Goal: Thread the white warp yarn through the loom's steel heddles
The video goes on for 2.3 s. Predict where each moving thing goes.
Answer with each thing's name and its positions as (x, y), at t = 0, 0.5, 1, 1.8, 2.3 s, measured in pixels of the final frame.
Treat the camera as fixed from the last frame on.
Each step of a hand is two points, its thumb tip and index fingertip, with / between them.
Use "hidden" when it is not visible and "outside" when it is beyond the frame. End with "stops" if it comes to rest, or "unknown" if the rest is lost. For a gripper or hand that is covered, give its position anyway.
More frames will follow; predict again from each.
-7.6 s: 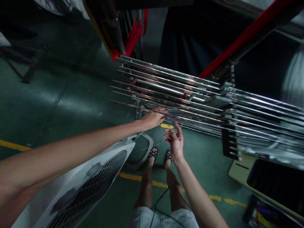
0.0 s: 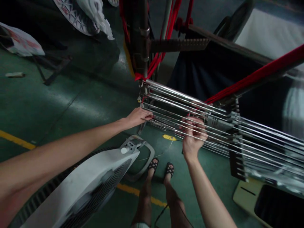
thin white warp yarn: (169, 118) (171, 122) (174, 132) (176, 131) (176, 127)
right hand: (188, 121)/(187, 119) (189, 123)/(188, 122) (179, 146)/(179, 141) (174, 137)/(175, 133) (201, 130)/(200, 130)

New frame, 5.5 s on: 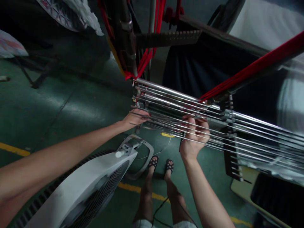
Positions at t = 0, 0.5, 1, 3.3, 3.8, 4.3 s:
thin white warp yarn: (167, 118) (168, 118) (178, 131) (127, 106) (131, 109) (164, 118)
right hand: (189, 118)/(190, 118) (189, 119)/(190, 120) (181, 144)/(184, 136) (124, 99)/(122, 95) (134, 104)/(131, 101) (180, 119)/(182, 117)

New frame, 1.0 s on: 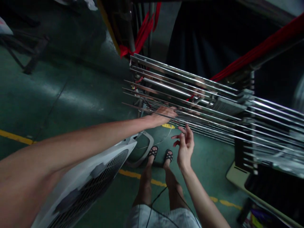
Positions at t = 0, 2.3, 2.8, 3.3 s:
thin white warp yarn: (181, 119) (120, 83) (125, 86) (166, 103)
right hand: (183, 133)/(188, 124) (116, 73)/(113, 68) (129, 78)/(125, 74) (186, 103)/(189, 101)

